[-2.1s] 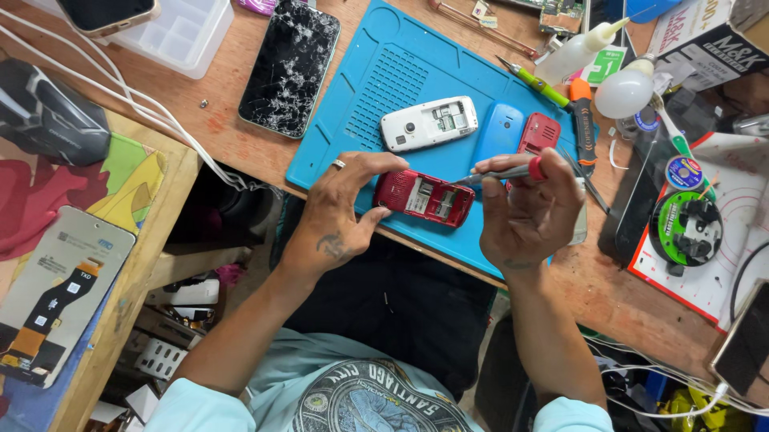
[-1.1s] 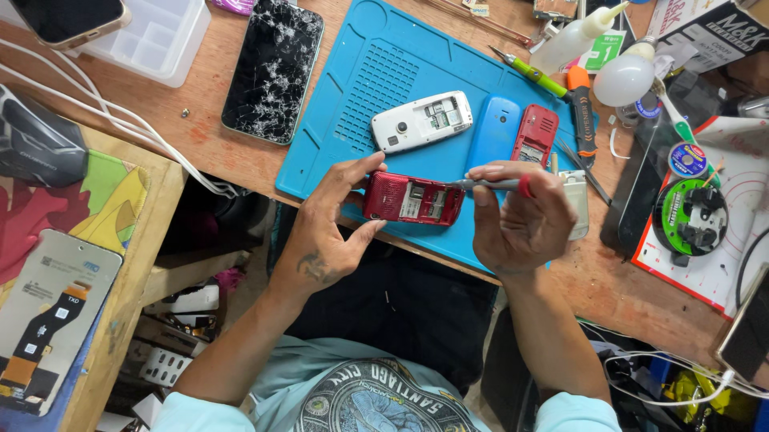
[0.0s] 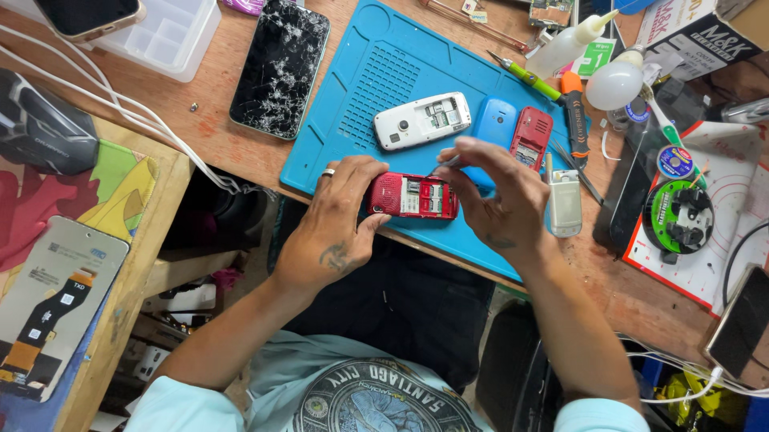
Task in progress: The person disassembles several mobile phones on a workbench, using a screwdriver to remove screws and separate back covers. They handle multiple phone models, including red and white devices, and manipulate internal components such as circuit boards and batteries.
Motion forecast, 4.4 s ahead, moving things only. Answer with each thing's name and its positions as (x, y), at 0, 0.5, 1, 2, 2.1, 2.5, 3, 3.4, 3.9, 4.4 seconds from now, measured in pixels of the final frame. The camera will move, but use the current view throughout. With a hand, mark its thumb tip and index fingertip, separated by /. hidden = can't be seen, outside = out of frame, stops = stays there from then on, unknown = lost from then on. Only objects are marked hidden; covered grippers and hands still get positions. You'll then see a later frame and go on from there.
silver screwdriver with red cap: (452, 163) (445, 157) (467, 159) (462, 163) (463, 160) (477, 156) (467, 159) (466, 159) (460, 164) (475, 157)
left hand: (380, 221)/(382, 171) (387, 211)/(388, 162) (409, 197)/(390, 158) (402, 181)/(387, 161) (402, 181)/(387, 161) (403, 175)/(389, 155) (396, 175)/(388, 159) (396, 176)/(388, 159) (395, 178)/(388, 162) (399, 178)/(394, 161)
right hand: (443, 171)/(467, 138) (440, 168)/(451, 133) (450, 169)/(476, 136) (459, 169)/(475, 143) (459, 175)/(477, 144) (472, 163)/(504, 136) (463, 164)/(487, 136) (459, 165)/(482, 137) (455, 173)/(471, 142) (472, 164)/(508, 128)

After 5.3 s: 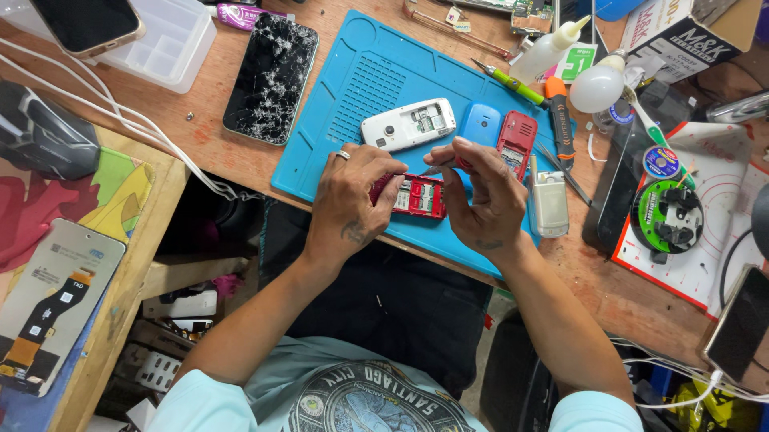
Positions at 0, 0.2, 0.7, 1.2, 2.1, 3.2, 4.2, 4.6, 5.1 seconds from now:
silver screwdriver with red cap: (442, 167) (441, 167) (437, 171) (452, 161) (471, 153) (478, 149) (465, 155) stops
right hand: (444, 171)/(460, 139) (442, 171)/(457, 139) (433, 175)/(446, 149) (447, 167)/(475, 126) (464, 159)/(509, 123) (474, 155)/(520, 116) (456, 162)/(493, 124) (458, 165)/(496, 126) (460, 161)/(500, 123)

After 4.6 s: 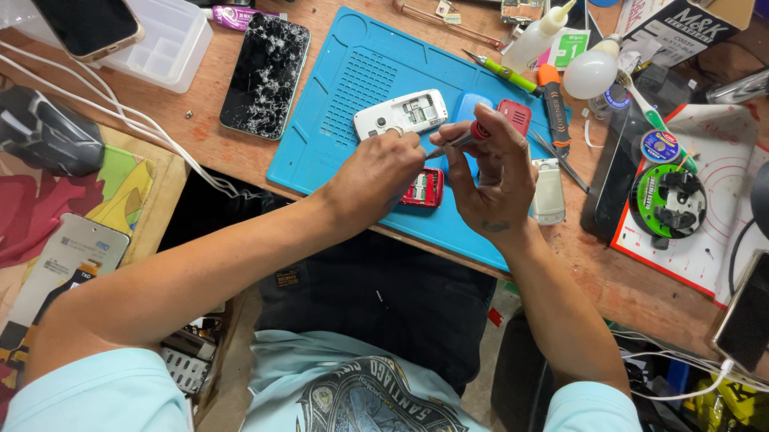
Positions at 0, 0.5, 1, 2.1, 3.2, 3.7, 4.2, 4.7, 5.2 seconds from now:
left hand: (397, 176)/(407, 167) (405, 169)/(405, 163) (408, 177)/(408, 161) (390, 170)/(402, 154) (399, 172)/(401, 159) (403, 168)/(401, 170) (407, 169)/(411, 160) (396, 175)/(401, 169) (408, 155)/(406, 151)
right hand: (447, 152)/(480, 110) (449, 148)/(483, 107) (448, 147)/(482, 105) (435, 152)/(466, 110) (452, 150)/(481, 116) (447, 153)/(476, 116) (452, 152)/(486, 115) (454, 149)/(486, 111) (462, 144)/(498, 108)

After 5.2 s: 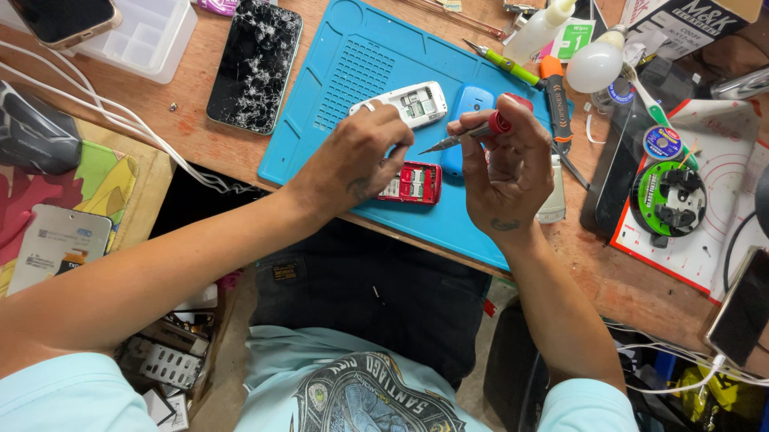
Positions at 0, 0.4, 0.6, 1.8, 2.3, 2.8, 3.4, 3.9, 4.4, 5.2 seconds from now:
silver screwdriver with red cap: (463, 137) (446, 142) (448, 141) (455, 139) (436, 149) (429, 194) stops
left hand: (405, 151)/(404, 146) (396, 167)/(392, 159) (406, 168)/(400, 162) (400, 168)/(401, 156) (393, 166)/(402, 155) (395, 170)/(400, 163) (397, 164)/(402, 162) (396, 175)/(402, 155) stops
right hand: (463, 141)/(501, 104) (444, 149)/(469, 112) (449, 143)/(476, 106) (455, 140)/(486, 105) (433, 155)/(452, 125) (429, 209)/(431, 191) (425, 212)/(418, 177) (424, 208)/(424, 176) stops

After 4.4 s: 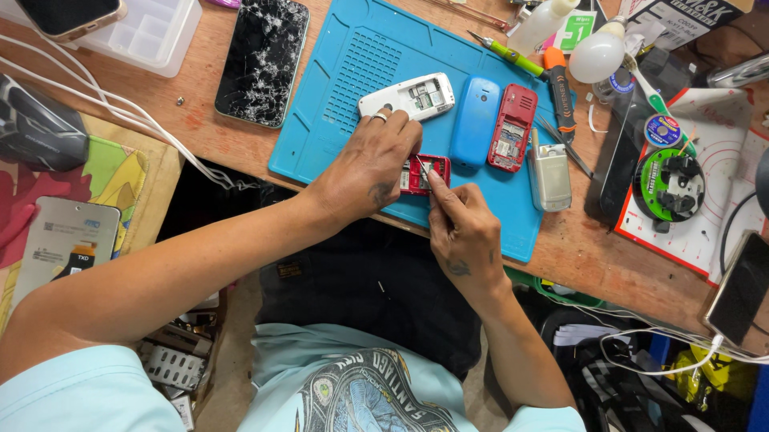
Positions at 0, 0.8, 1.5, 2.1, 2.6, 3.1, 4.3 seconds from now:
silver screwdriver with red cap: (434, 187) (434, 188) (436, 189) (463, 196) (465, 196) (465, 197) (483, 190)
left hand: (397, 169)/(410, 149) (400, 170)/(411, 148) (399, 171)/(413, 147) (420, 182)/(423, 177) (412, 146)/(405, 141) (290, 133)/(300, 133) (382, 203)/(375, 146)
right hand: (432, 201)/(432, 169) (430, 198)/(430, 170) (432, 198)/(435, 171) (454, 197)/(462, 171) (456, 198)/(464, 171) (456, 199)/(465, 173) (475, 205)/(488, 172)

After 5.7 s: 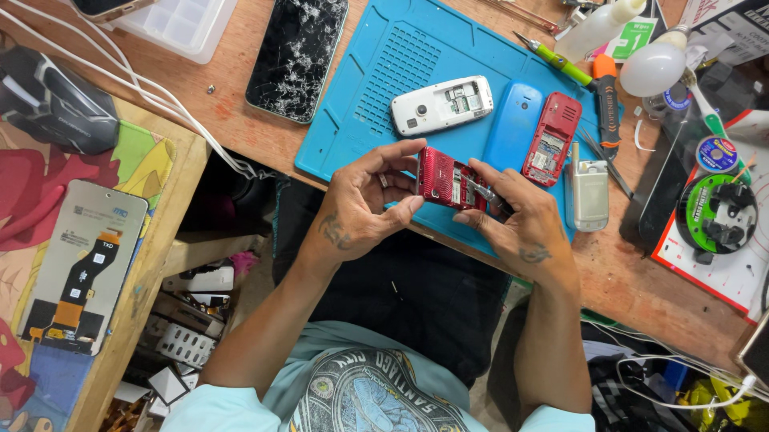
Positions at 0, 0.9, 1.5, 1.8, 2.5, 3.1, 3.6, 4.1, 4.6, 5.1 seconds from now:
red phone with open back: (458, 184) (452, 185) (437, 182) (440, 188) (444, 169) (446, 182) (451, 182) (456, 182) (429, 205) (428, 140)
silver screwdriver with red cap: (487, 193) (491, 195) (515, 183) (503, 151) (511, 164) stops
left hand: (421, 202)/(422, 144) (414, 198)/(421, 142) (403, 192)/(413, 129) (419, 205)/(423, 139) (448, 210)/(446, 130) (432, 215)/(459, 145) (436, 211)/(467, 144) (407, 201)/(432, 144) (363, 170)/(414, 165) (388, 169)/(408, 131)
right hand: (453, 221)/(473, 160) (448, 224)/(470, 164) (476, 197)/(499, 144) (491, 168)/(500, 142) (438, 211)/(447, 131) (440, 221)/(456, 151) (441, 224)/(459, 152) (434, 211)/(469, 150) (422, 235)/(467, 141) (422, 227)/(509, 90)

